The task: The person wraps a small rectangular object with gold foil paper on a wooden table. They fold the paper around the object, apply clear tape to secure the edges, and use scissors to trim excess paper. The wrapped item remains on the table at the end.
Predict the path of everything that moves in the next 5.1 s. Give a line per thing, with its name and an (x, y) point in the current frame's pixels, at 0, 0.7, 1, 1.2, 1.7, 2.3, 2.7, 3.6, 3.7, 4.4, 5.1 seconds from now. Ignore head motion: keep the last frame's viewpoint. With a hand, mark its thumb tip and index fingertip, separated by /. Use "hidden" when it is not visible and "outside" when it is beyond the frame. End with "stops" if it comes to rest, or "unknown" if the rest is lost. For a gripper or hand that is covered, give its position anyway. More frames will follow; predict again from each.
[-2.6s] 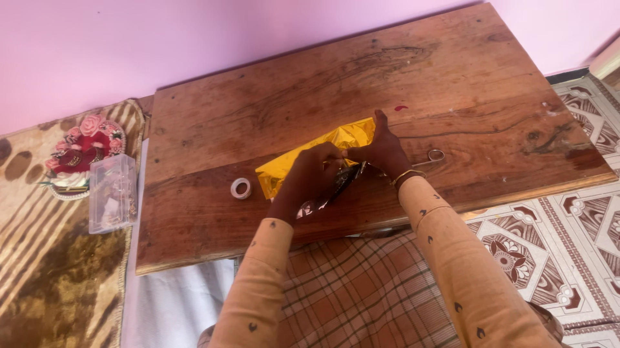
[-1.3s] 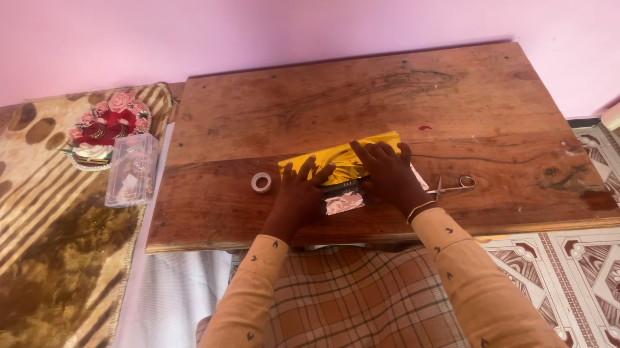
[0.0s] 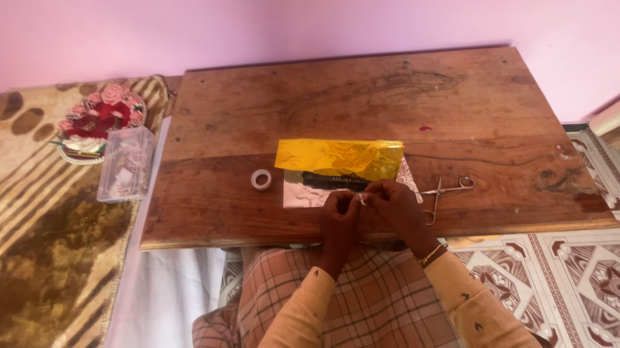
small black rectangular object: (336, 181) (336, 181) (336, 181) (336, 181) (336, 181) (336, 181) (336, 181) (336, 181) (336, 181) (350, 188) (350, 187)
left hand: (358, 195)/(355, 194) (353, 182)/(358, 175) (356, 167)/(367, 152) (354, 170)/(363, 156) (357, 172)/(366, 161) (362, 176)/(368, 163) (354, 180)/(358, 160) (352, 166)/(350, 154) (345, 183)/(348, 172) (345, 195)/(349, 143) (337, 188)/(353, 136)
right hand: (366, 196)/(369, 193) (366, 185)/(366, 188) (360, 184)/(359, 189) (358, 185)/(357, 189) (362, 188)/(361, 195) (365, 190)/(364, 198) (366, 192)/(363, 196) (367, 193)/(365, 199) (367, 195)/(364, 200) (366, 196)/(365, 201) (363, 198)/(361, 204)

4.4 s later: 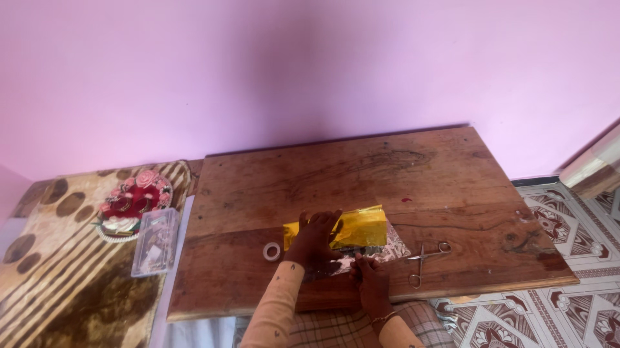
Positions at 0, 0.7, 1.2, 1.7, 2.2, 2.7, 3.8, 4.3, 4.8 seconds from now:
left hand: (340, 257)/(339, 212) (333, 250)/(343, 204) (350, 239)/(343, 207) (352, 234)/(342, 210) stops

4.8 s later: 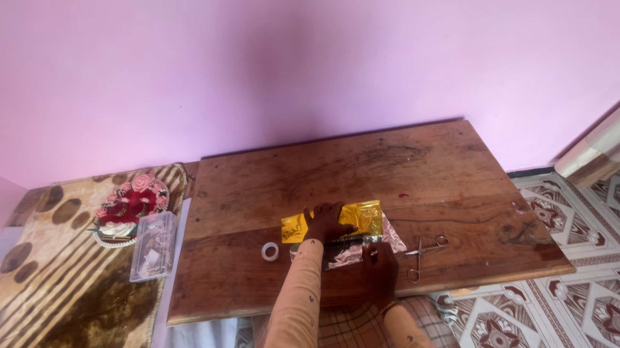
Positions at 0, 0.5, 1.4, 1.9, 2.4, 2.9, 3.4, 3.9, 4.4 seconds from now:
small black rectangular object: (337, 245) (337, 244) (351, 240) (350, 239) hidden hidden hidden hidden hidden
left hand: (356, 230)/(341, 204) (347, 221)/(342, 203) (358, 221)/(332, 201) (342, 250)/(331, 200) (337, 237)/(315, 211) (344, 239)/(328, 213) (342, 269)/(332, 217) (347, 261)/(339, 224) (305, 259)/(282, 252)
right hand: (364, 246)/(370, 249) (354, 238)/(345, 214) (361, 270)/(380, 244) (362, 264)/(381, 240) (365, 261)/(380, 240) (364, 266)/(382, 242) stops

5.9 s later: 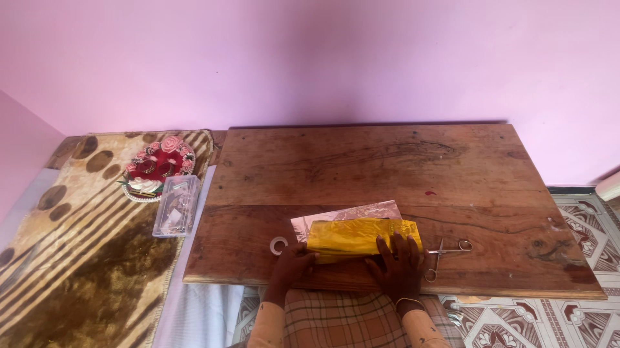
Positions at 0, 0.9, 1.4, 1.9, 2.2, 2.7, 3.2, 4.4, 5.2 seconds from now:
left hand: (319, 254)/(318, 252) (318, 259)/(314, 262) (334, 226)/(331, 212) (328, 217)/(328, 213) (332, 214)/(330, 212) (337, 222)/(339, 217) (343, 222)/(341, 222) (360, 245)/(354, 218) (353, 235)/(350, 212)
right hand: (367, 261)/(381, 238) (339, 272)/(335, 227) (337, 273)/(338, 226) (340, 278)/(338, 229) (341, 275)/(337, 229) (347, 265)/(337, 238) (349, 261)/(340, 235) (368, 250)/(368, 216) (365, 243)/(362, 218)

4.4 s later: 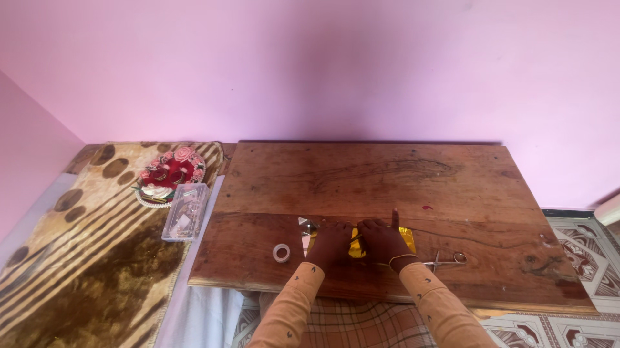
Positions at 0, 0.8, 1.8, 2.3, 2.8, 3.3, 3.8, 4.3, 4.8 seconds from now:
roll of clear tape: (282, 253) (282, 253) (282, 253) (285, 243) (339, 248) (338, 260) (337, 264) (353, 278) (344, 269)
left hand: (353, 253)/(348, 227) (347, 244)/(344, 222) (340, 261)/(334, 229) (293, 250)/(290, 240) (342, 260)/(338, 251) (347, 274)/(340, 261) (351, 277)/(338, 268) (353, 290)/(345, 282) (357, 276)/(340, 275)
right hand: (361, 257)/(361, 225) (358, 251)/(356, 227) (360, 254)/(353, 230) (359, 255)/(355, 232) (351, 251)/(353, 224) (349, 266)/(347, 251) (359, 271)/(361, 270) (370, 272)/(372, 275) (383, 268)/(384, 270)

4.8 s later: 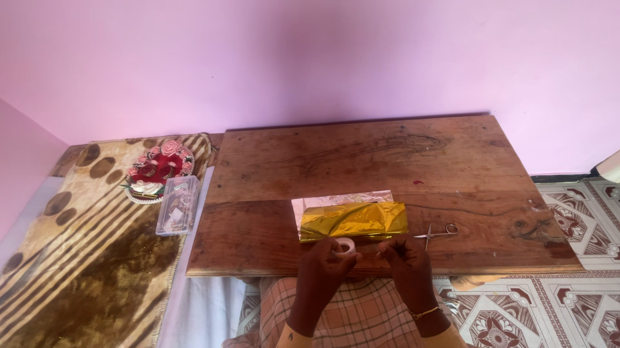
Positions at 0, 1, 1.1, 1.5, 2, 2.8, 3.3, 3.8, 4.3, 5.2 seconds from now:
roll of clear tape: (344, 248) (357, 259) (362, 260) (363, 262) (345, 226) (327, 198) (326, 194) (325, 192) (329, 191) (325, 200)
small steel scissors: (429, 236) (429, 236) (429, 236) (429, 236) (429, 236) (437, 229) (417, 264) (385, 322) (381, 310) (400, 336)
left hand: (358, 256)/(341, 255) (368, 267)/(355, 264) (372, 267)/(358, 264) (374, 269)/(360, 265) (355, 229)/(340, 224) (344, 205)/(331, 203) (337, 199)/(328, 198) (321, 185)/(321, 198) (341, 186)/(330, 200) (341, 196)/(330, 207)
right hand: (383, 247)/(384, 249) (389, 263)/(394, 260) (391, 263)/(396, 262) (395, 269)/(396, 265) (413, 234)/(419, 231) (439, 237)/(441, 243) (391, 330)/(385, 324) (373, 341)/(367, 334) (370, 316)/(370, 317) (376, 342)/(371, 336)

